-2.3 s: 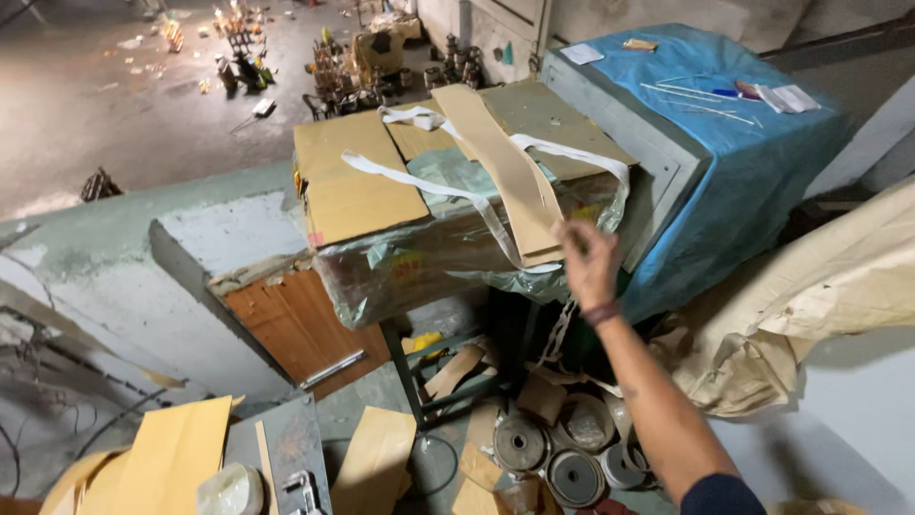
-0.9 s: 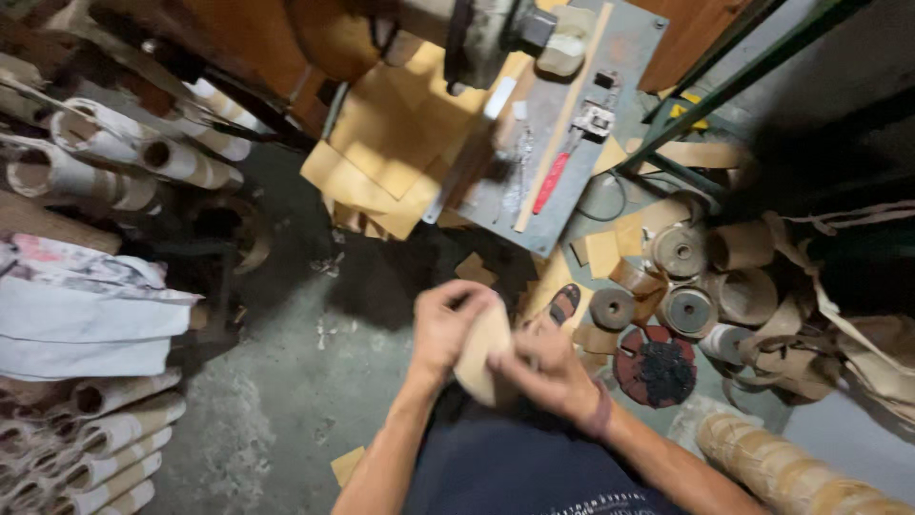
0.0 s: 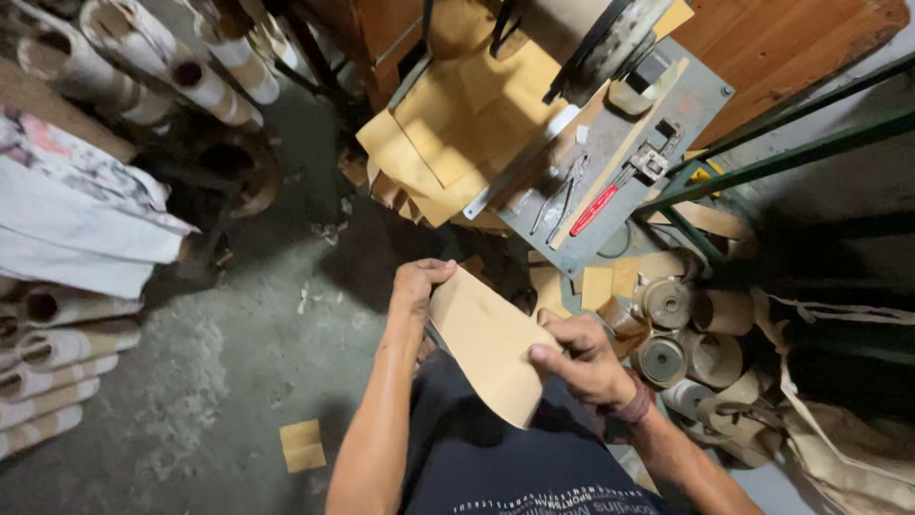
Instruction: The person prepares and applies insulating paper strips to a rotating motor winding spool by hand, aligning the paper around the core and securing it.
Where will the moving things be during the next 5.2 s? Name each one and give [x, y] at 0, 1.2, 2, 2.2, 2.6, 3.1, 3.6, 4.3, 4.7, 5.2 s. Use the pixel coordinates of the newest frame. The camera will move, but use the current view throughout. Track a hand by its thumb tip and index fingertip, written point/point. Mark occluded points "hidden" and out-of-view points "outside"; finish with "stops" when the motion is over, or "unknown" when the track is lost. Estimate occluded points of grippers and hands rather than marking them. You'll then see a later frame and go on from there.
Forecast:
tan insulating paper strip: [490, 343] [403, 445] [491, 386] [486, 423] [387, 498] [450, 390] [515, 254] [724, 214] [714, 176] outside
winding spool with large metal disc: [558, 26] [558, 26] [558, 26] [558, 26] [558, 26] [558, 26] [558, 26] [529, 25] [532, 25] [533, 31]
left hand: [458, 268]/[458, 274] [279, 361]/[278, 364] [456, 416]/[447, 391] [428, 451]/[426, 438] [366, 440]/[367, 439] [457, 327]/[456, 336] [460, 263]/[454, 275] [609, 78]/[593, 39] [593, 74]/[593, 34] [535, 137]/[540, 102]
right hand: [531, 352]/[540, 358] [470, 459]/[475, 449] [493, 403]/[486, 387] [424, 478]/[427, 454] [389, 512]/[414, 503] [461, 385]/[471, 388] [666, 285]/[648, 276] [722, 233]/[695, 220] [747, 178]/[761, 164] [624, 3]/outside

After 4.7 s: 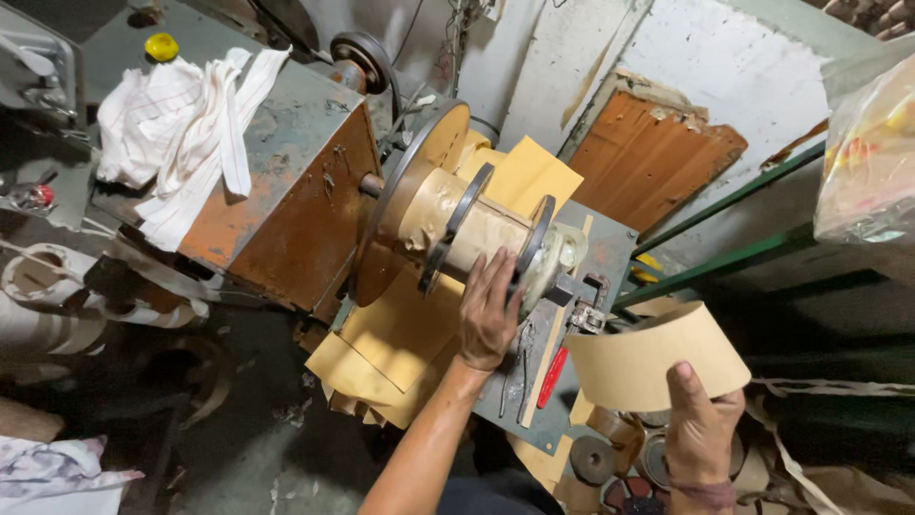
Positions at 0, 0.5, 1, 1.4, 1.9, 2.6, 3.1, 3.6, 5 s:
tan insulating paper strip: [655, 358] [532, 224] [507, 211] [508, 200] [513, 202] [513, 199] [518, 196] [518, 216] [436, 352]
winding spool with large metal disc: [457, 225] [459, 216] [462, 226] [452, 223] [454, 218] [457, 231] [460, 220] [465, 236] [465, 248]
left hand: [521, 288]/[511, 260] [485, 320]/[481, 292] [488, 324]/[481, 313] [476, 280]/[489, 248] [489, 269]/[500, 243] [522, 318]/[509, 252] [516, 297]/[505, 260] [499, 314]/[501, 297] [455, 250]/[468, 262]
right hand: [685, 362]/[691, 340] [529, 242]/[537, 216] [510, 209]/[514, 192] [516, 199]/[518, 182] [523, 179]/[526, 170] [529, 164]/[534, 158] [527, 163]/[535, 156] [525, 174]/[536, 172] [524, 197]/[528, 192]

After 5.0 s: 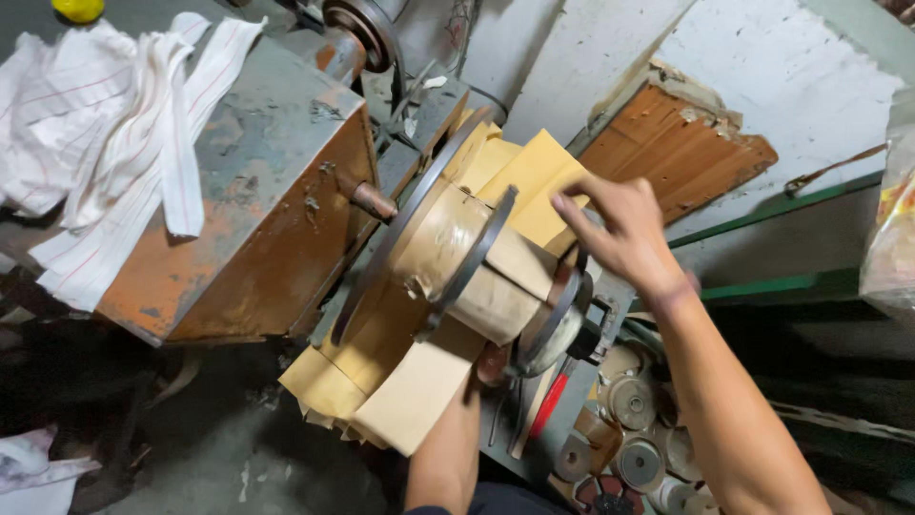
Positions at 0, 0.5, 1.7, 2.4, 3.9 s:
tan insulating paper strip: [426, 379] [473, 315] [492, 288] [489, 319] [477, 296]
winding spool with large metal disc: [465, 257] [461, 238] [460, 247] stops
left hand: [455, 267]/[467, 274] [439, 297]/[464, 296] [483, 340]/[489, 333] [476, 360]/[493, 354] [489, 337]/[490, 338]
right hand: [549, 230]/[553, 222] [486, 265]/[512, 225] [505, 322]/[501, 308] [512, 312]/[530, 279] [496, 270]/[506, 256]

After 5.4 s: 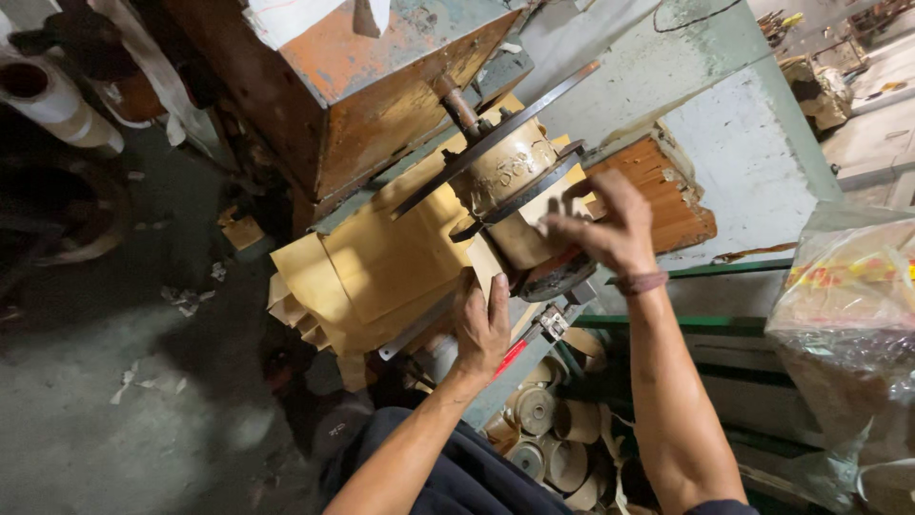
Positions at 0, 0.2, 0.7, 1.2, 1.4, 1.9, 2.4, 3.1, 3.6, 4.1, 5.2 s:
tan insulating paper strip: [522, 236] [516, 236] [533, 220] [546, 211] [543, 207] [537, 220] [504, 223] [517, 228] [528, 230] [533, 228] [537, 228]
winding spool with large metal disc: [515, 189] [507, 192] [521, 181] [521, 181] [516, 181] [519, 174] [500, 171] [514, 177] [515, 192] stops
left hand: [502, 281]/[500, 283] [501, 280]/[502, 288] [535, 255]/[523, 279] [551, 233]/[537, 254] [549, 230]/[538, 247] [526, 243]/[514, 261] [493, 241]/[492, 264] [507, 247]/[503, 265] [521, 251]/[516, 270] [522, 250]/[514, 266] [530, 257]/[523, 271]
right hand: [543, 220]/[574, 195] [531, 229]/[564, 177] [534, 225]/[574, 182] [559, 215]/[581, 159] [544, 222]/[575, 166] [535, 215]/[565, 205] [524, 215]/[547, 193] [521, 227]/[542, 208] [536, 240]/[523, 220] [530, 239]/[520, 216] [581, 253]/[608, 220]

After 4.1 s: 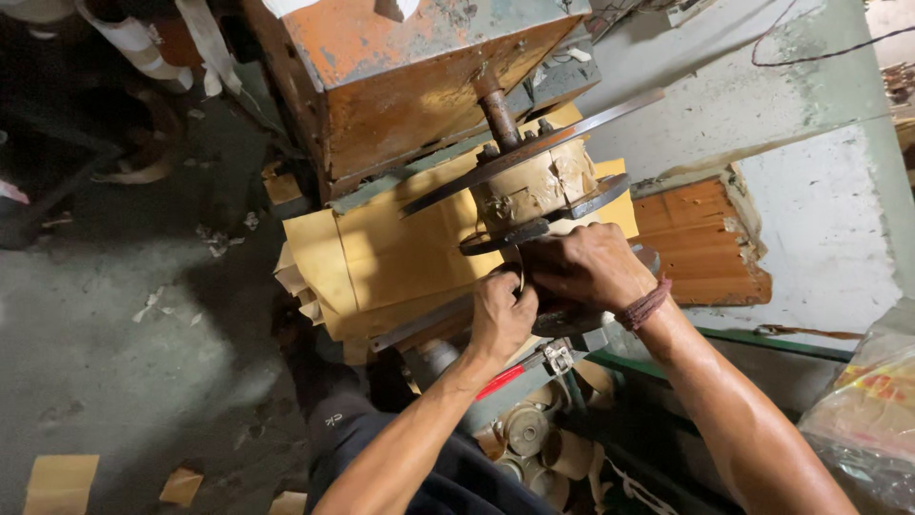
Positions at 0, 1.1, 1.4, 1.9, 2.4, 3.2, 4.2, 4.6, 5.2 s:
tan insulating paper strip: [540, 265] [545, 265] [535, 274] [535, 285] [534, 275] [538, 274] [537, 282] [542, 276] [523, 291]
left hand: [525, 285]/[514, 301] [532, 293]/[524, 306] [513, 300]/[501, 312] [508, 314]/[502, 327] [507, 309]/[503, 321] [517, 305]/[507, 314] [512, 302]/[499, 319] [507, 309]/[503, 299] [491, 312]/[493, 318]
right hand: [534, 276]/[528, 250] [587, 299]/[623, 268] [573, 343]/[605, 318] [531, 305]/[561, 291] [540, 286]/[557, 285] [619, 310]/[619, 301] [576, 254]/[574, 254] [587, 243]/[580, 255] [562, 270]/[562, 263]

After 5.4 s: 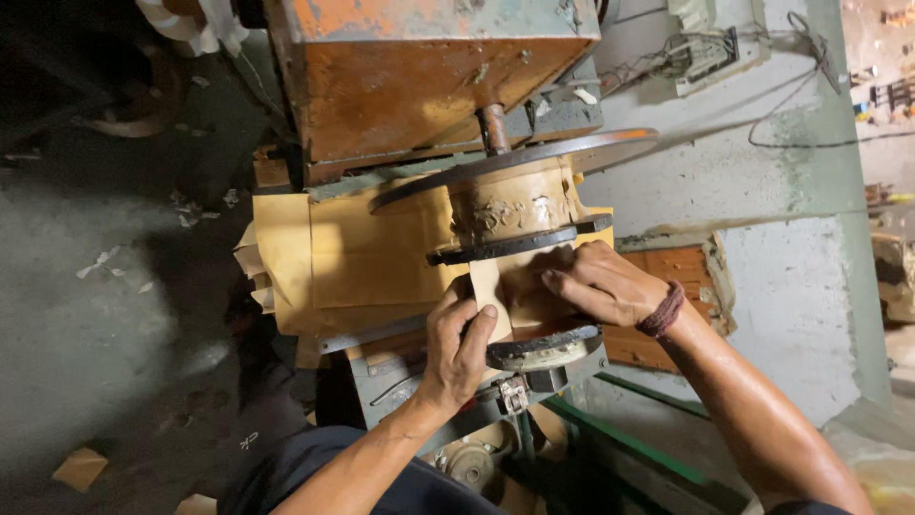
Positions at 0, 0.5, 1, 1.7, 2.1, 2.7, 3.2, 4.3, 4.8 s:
tan insulating paper strip: [522, 295] [543, 278] [563, 289] [547, 276] [561, 258] [564, 257] [554, 261] [550, 264] [561, 276]
winding spool with large metal disc: [518, 233] [518, 233] [518, 233] [531, 219] [522, 223] [526, 221] [510, 224] [512, 226] [523, 227]
left hand: [491, 308]/[492, 316] [522, 303]/[512, 307] [505, 308]/[555, 309] [499, 286]/[550, 275] [508, 295]/[558, 291] [511, 301]/[569, 299] [516, 308]/[548, 300] [473, 306]/[562, 281] [487, 287]/[556, 243]
right hand: [560, 281]/[561, 280] [581, 272]/[569, 262] [603, 258]/[591, 264] [598, 241]/[595, 260] [602, 259]/[594, 281] [626, 229]/[610, 237] [638, 231]/[623, 227] [633, 239]/[623, 236] [648, 247]/[632, 240]

